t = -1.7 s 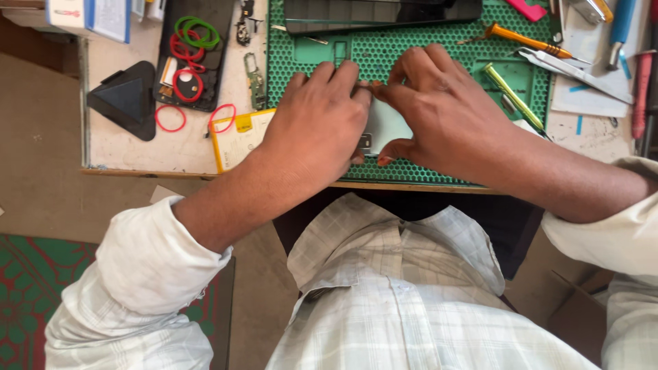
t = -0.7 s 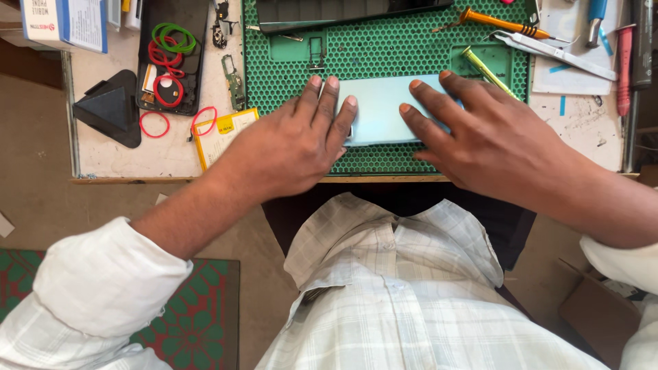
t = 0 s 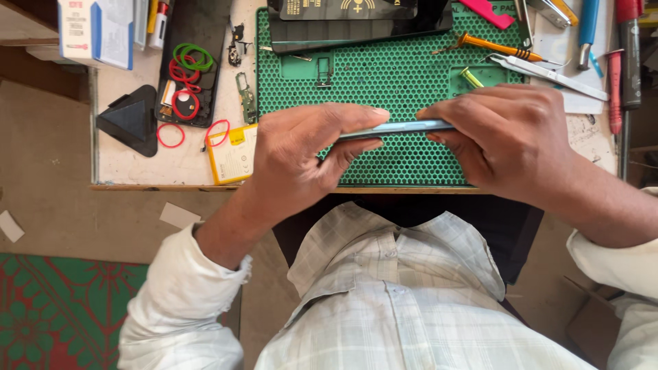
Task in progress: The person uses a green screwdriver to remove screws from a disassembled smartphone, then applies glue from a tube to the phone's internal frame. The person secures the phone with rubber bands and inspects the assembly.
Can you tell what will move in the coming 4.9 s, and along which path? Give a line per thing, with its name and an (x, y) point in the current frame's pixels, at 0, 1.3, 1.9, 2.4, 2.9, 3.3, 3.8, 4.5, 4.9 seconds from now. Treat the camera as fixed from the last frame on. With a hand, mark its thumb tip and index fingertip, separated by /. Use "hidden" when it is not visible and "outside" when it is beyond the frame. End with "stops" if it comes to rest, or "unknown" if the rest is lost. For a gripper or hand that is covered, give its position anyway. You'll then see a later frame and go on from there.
light blue smartphone: (401, 129) (342, 102) (349, 88) (351, 96) (371, 95) (363, 93) (374, 102) (386, 93) (377, 95)
red rubber band: (217, 134) (217, 134) hidden hidden hidden (346, 52) (396, 55) (415, 72) (420, 73)
left hand: (378, 139)/(377, 115) (339, 77)/(324, 58) (351, 62)/(324, 49) (362, 74)/outside (395, 91)/(368, 41) (394, 87)/(368, 23) (386, 82)/(382, 32) (408, 78)/(391, 46) (414, 73)/(415, 19)
right hand: (436, 128)/(434, 117) (342, 62)/(348, 46) (227, 130)/(228, 124) unknown

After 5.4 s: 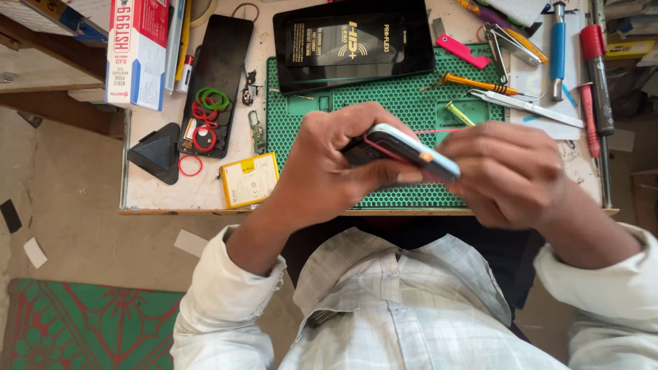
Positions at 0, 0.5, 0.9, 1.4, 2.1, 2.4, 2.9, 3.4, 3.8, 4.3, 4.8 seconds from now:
light blue smartphone: (389, 151) (357, 131) (380, 127) (375, 128) (369, 135) (371, 139) (377, 129) (379, 129) (405, 104) (405, 159) (411, 113)
red rubber band: (416, 139) (440, 120) (397, 120) (416, 116) (424, 151) (427, 159) (440, 139) (430, 109) (418, 75) (413, 94) (376, 64)
left hand: (416, 174)/(407, 149) (365, 100)/(349, 94) (396, 122)/(380, 114) (410, 104)/(402, 55) (430, 164)/(441, 49) (436, 176)/(451, 60) (434, 147)/(458, 45) (433, 139)/(466, 51) (439, 99)/(421, 46) (424, 103)/(412, 77) (377, 85)/(346, 75)
right hand: (442, 167)/(454, 168) (597, 151)/(583, 130) (476, 131)/(450, 50) (426, 137)/(430, 135) (436, 180)/(432, 139) (437, 185)/(437, 147) (436, 148)/(441, 130) (443, 144)/(450, 134) (471, 105)/(487, 67) (467, 87)/(463, 70) (435, 156)/(446, 87)

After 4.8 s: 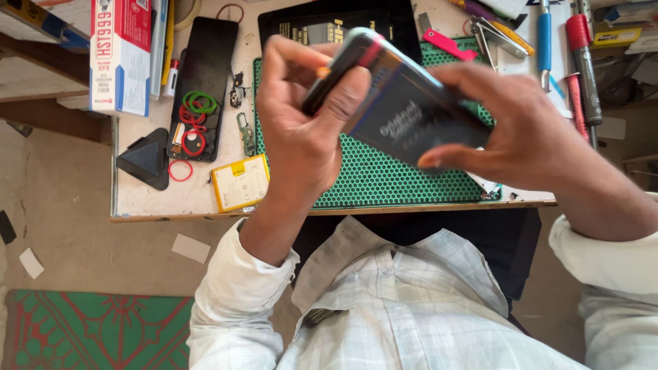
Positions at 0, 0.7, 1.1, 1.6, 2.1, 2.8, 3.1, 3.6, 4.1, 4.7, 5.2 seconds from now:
light blue smartphone: (399, 108) (381, 149) (383, 161) (386, 160) (388, 161) (388, 159) (388, 158) (384, 141) (385, 132) (382, 135) (381, 138)
red rubber band: (362, 60) (314, 152) (316, 156) (321, 156) (324, 154) (326, 151) (324, 149) (320, 131) (322, 123) stops
left hand: (363, 80)/(332, 71) (364, 151)/(349, 131) (367, 156)/(355, 139) (371, 155)/(360, 138) (373, 153)/(362, 136) (375, 151)/(365, 135) (375, 150)/(364, 134) (366, 129)/(359, 118) (366, 119)/(357, 107) stops
right hand: (425, 150)/(433, 80) (403, 158)/(412, 123) (405, 157)/(404, 138) (407, 152)/(405, 135) (408, 151)/(406, 135) (408, 150)/(406, 134) (406, 147)/(403, 131) (399, 126)/(396, 114) (398, 116)/(394, 102) (396, 119)/(391, 106) (395, 121)/(392, 108)

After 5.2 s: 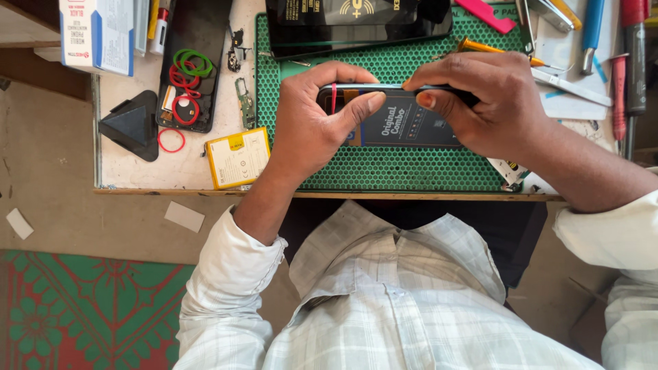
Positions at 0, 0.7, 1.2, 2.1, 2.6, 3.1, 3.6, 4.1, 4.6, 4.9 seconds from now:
light blue smartphone: (399, 116) (400, 118) (398, 118) (415, 78) (95, 52) (16, 78) (24, 81) (55, 85) (43, 96) (48, 102)
red rubber band: (333, 99) (334, 99) (333, 99) (255, 90) (191, 83) (151, 100) (155, 100) (178, 107) (167, 113) (175, 120)
left hand: (382, 98)/(372, 85) (383, 100)/(372, 88) (383, 99)/(372, 87) (413, 99)/(399, 48) (64, 18)/outside outside outside (11, 69)/outside (3, 83)/outside (14, 96)/outside
right hand: (416, 98)/(414, 82) (413, 101)/(416, 86) (414, 102)/(415, 83) (435, 89)/(446, 54) (267, 62)/(263, 36) (133, 92)/(127, 49) (158, 81)/(137, 61) (176, 97)/(165, 88) (140, 138)/(124, 126) (168, 121)/(145, 86)

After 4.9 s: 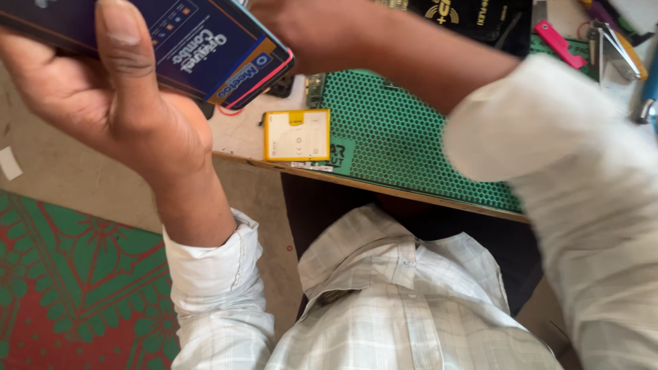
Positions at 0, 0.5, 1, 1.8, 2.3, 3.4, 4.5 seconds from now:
light blue smartphone: (149, 36) (434, 64) (447, 69) (465, 80) (446, 72) (488, 80) (515, 94)
red rubber band: (259, 84) (424, 146) (429, 144) (435, 150) (432, 145) (452, 146) (459, 144)
bunch of red and green rubber bands: hidden (501, 103) (554, 102) stops
red rubber band: hidden hidden hidden (521, 61) (485, 30) (530, 97) (541, 86)
red rubber band: hidden hidden hidden (545, 75) (591, 172) hidden hidden
left hand: (125, 21)/outside (439, 39)/outside (466, 38)/(481, 21) (501, 72)/(496, 56) (478, 52)/(471, 41) (516, 75)/(522, 59) (524, 91)/(502, 51)
right hand: (241, 85)/(229, 45) (478, 114)/(476, 95) (513, 83)/(496, 62) (584, 57)/(585, 39) (603, 163)/(604, 145) (535, 161)/(559, 155) (561, 119)/(588, 70)

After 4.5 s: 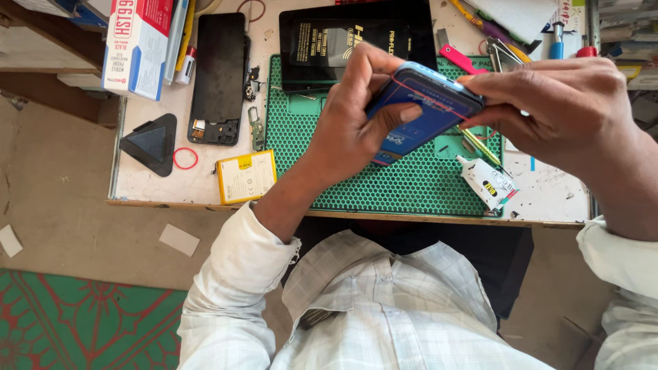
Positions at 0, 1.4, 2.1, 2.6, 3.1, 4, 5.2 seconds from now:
light blue smartphone: (416, 113) (384, 126) (419, 154) (375, 128) (383, 132) (370, 126) (393, 122)
red rubber band: (381, 162) (325, 143) (341, 168) (355, 190) (298, 145) (294, 132) (362, 184)
red rubber band: (437, 103) hidden (442, 144) (459, 107) (419, 116) (418, 124) (410, 76)
left hand: (422, 110)/(398, 79) (423, 104)/(419, 51) (442, 163)/(437, 133) (381, 90)/(373, 75) (397, 134)/(410, 112) (431, 133)/(431, 46) (413, 89)/(404, 42)
right hand: (464, 127)/(470, 84) (442, 130)/(444, 95) (478, 159)/(494, 159) (635, 161)/(597, 154) (486, 138)/(451, 56) (424, 135)/(440, 114) (464, 82)/(449, 54)

